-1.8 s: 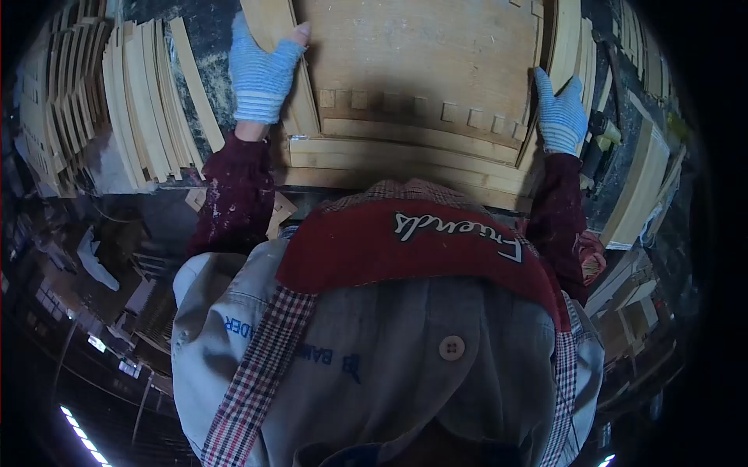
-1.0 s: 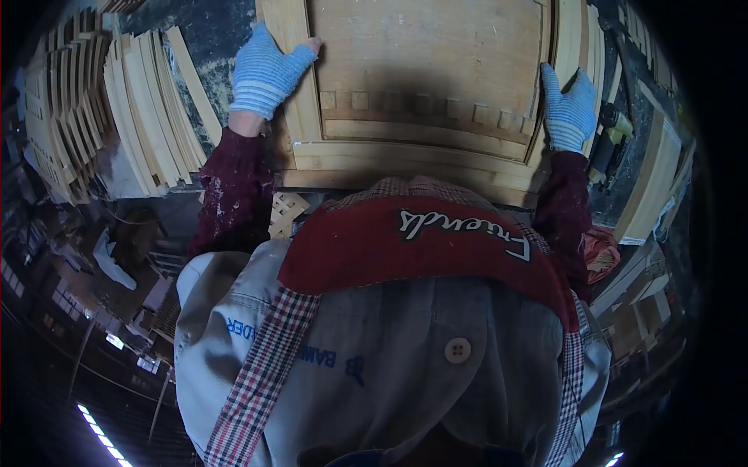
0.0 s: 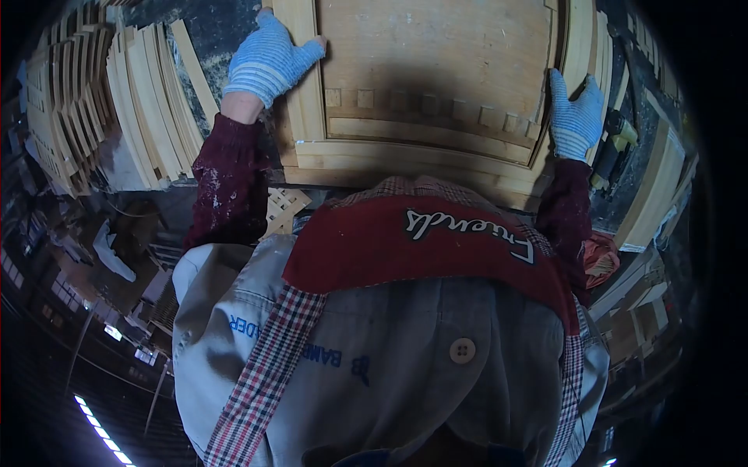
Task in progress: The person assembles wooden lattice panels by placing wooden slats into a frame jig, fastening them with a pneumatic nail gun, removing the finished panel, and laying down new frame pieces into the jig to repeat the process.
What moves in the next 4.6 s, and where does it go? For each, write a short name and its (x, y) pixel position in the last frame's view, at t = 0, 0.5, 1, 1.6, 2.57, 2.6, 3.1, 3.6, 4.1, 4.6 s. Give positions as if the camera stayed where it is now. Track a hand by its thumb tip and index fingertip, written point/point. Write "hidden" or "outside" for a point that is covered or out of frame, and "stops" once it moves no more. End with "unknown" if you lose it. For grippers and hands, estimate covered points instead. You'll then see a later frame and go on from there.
wide wooden frame side piece: (580, 49) (568, 81) (568, 70) stops
bunch of thin wooden slats: hidden hidden hidden hidden hidden hidden hidden hidden (449, 103) (463, 108)
thin wooden slat: hidden hidden hidden hidden hidden hidden hidden hidden (382, 46) (346, 18)
left hand: (329, 42)/(259, 14) (328, 53)/(285, 20) (331, 74)/(331, 45) (327, 24)/outside (345, 16)/outside (347, 15)/outside (335, 21)/outside (349, 32)/outside (388, 51)/(377, 68) (353, 35)/(337, 13)
right hand: (550, 71)/(591, 75) (552, 75)/(590, 75) (551, 76)/(576, 63) (563, 92)/(575, 77) unknown

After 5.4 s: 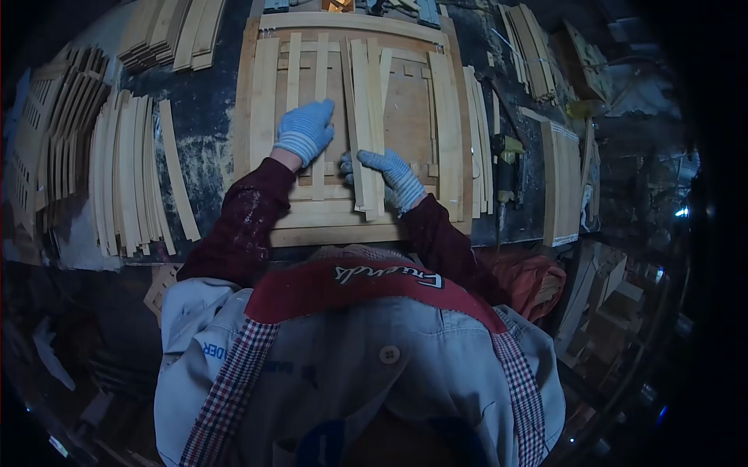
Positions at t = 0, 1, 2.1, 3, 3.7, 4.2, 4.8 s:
bunch of thin wooden slats: (367, 126) (388, 125) (413, 120) (436, 114) (445, 120) stops
left hand: (329, 124)/(327, 108) (358, 122)/(348, 100) (369, 123)/(362, 112) (390, 122)/(386, 107) (420, 133)/(409, 119) (401, 114)/(397, 89) (408, 121)/(403, 99)
right hand: (360, 153)/(348, 153) (383, 149)/(376, 145) (419, 133)/(399, 134) (423, 135)/(419, 135) (444, 138)/(438, 144) (437, 143)/(434, 143) (429, 147)/(435, 151)

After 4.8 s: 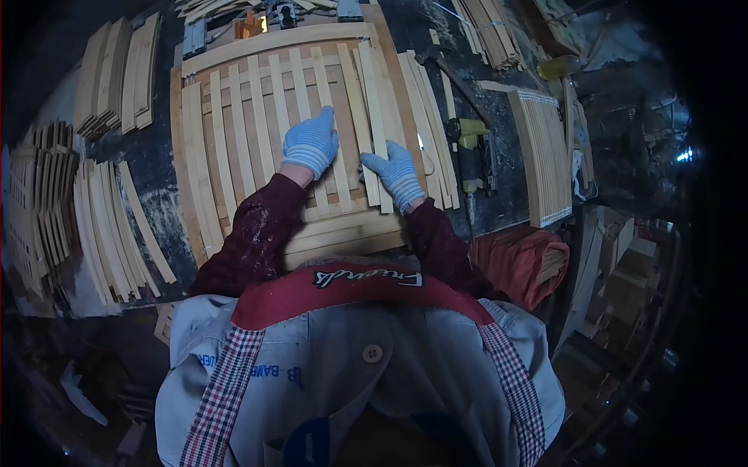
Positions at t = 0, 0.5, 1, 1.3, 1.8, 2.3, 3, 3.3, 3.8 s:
bunch of thin wooden slats: (373, 123) (388, 121) (433, 128) (433, 133) (433, 121) stops
left hand: (334, 134)/(326, 111) (345, 140)/(356, 121) (347, 148)/(360, 123) (353, 152)/(360, 128) (301, 120)/(300, 89) (281, 149)/(276, 119) (276, 165)/(274, 132) (294, 160)/(295, 127) (290, 195)/(293, 159)
right hand: (361, 156)/(373, 158) (388, 147)/(385, 149) (436, 159)/(449, 140) (438, 163)/(454, 146) (378, 130)/(381, 119) (355, 123)/(359, 109) (345, 134)/(351, 127) (304, 122)/(315, 112) (301, 132)/(309, 128)

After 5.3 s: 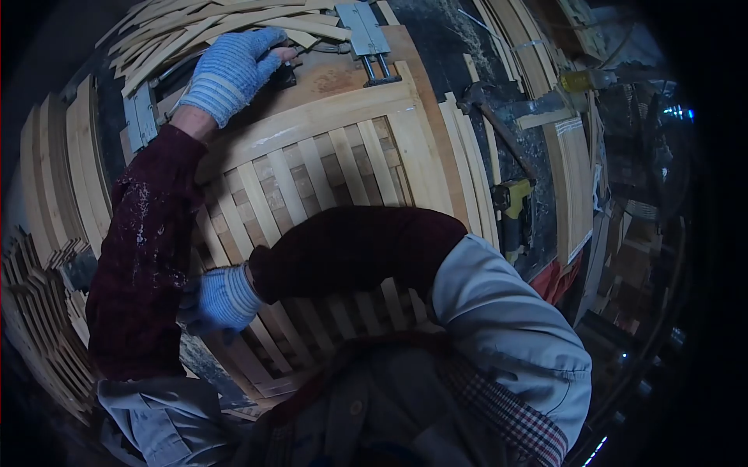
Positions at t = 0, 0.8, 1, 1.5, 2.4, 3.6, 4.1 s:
yellow-green pneumatic nail gun: (512, 208) (519, 203) (555, 255) (336, 375) (339, 371) (373, 374) (392, 372)
black clamp valve lever: (280, 72) (258, 142) hidden hidden hidden hidden hidden
left hand: (294, 53)/(281, 40) (371, 371)/(361, 368) (379, 390)/(372, 382) (326, 424)/(311, 401) (324, 418)/(314, 396) (347, 412)/(343, 390) (365, 414)/(359, 394)
right hand: (230, 320)/(203, 308) (505, 231)/(514, 208) (523, 304)/(529, 272) (306, 449)/(302, 432) (301, 439)/(302, 423) (321, 444)/(321, 427) (343, 440)/(344, 423)

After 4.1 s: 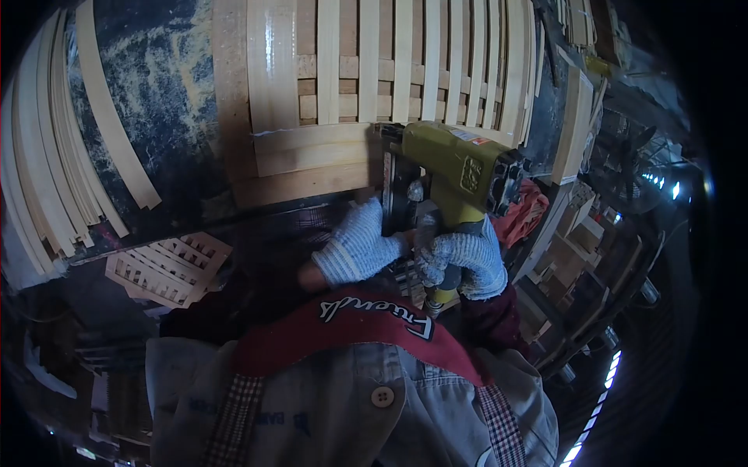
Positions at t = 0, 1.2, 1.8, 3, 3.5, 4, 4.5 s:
yellow-green pneumatic nail gun: (453, 179) (463, 178) (461, 178) (499, 180) (513, 181) (529, 184) (530, 183)
left hand: (415, 238)/(405, 206) (428, 231)/(416, 207) (437, 227)/(426, 201) (464, 224)/(451, 201) (484, 219)/(470, 197) (502, 212)/(493, 190) (502, 210)/(497, 190)
right hand: (432, 248)/(420, 224) (457, 232)/(445, 208) (459, 231)/(448, 200) (501, 224)/(489, 206) (513, 216)/(502, 203) (518, 218)/(508, 203) (529, 213)/(521, 196)

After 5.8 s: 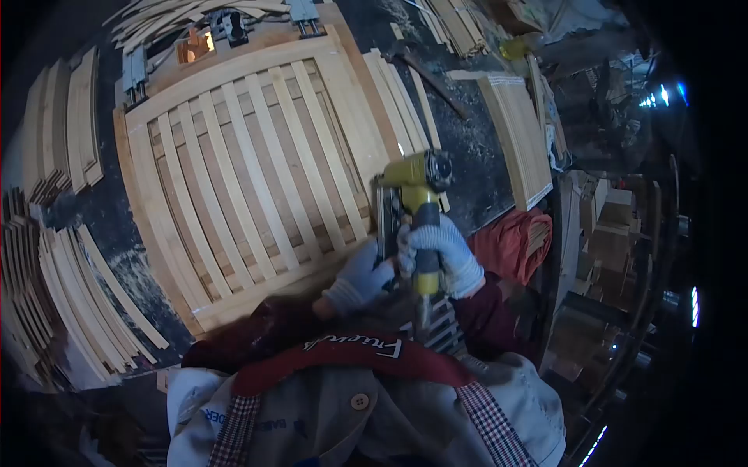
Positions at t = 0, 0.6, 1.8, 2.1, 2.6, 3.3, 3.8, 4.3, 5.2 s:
yellow-green pneumatic nail gun: (414, 193) (368, 35) (354, 36) (349, 34) (350, 36) (333, 38) (326, 39) (280, 45) (283, 48)
left hand: (396, 257)/(398, 250) (372, 94)/(362, 103) (363, 96)/(353, 104) (362, 96)/(352, 101) (364, 95)/(353, 103) (347, 100)/(335, 108) (339, 102)/(327, 110) (303, 106)/(295, 111) (304, 114)/(296, 118)
right hand: (412, 238)/(405, 222) (368, 41)/(367, 48) (349, 47)/(350, 56) (345, 45)/(348, 52) (345, 45)/(350, 52) (326, 51)/(330, 59) (319, 53)/(322, 62) (277, 60)/(280, 70) (270, 65)/(274, 75)

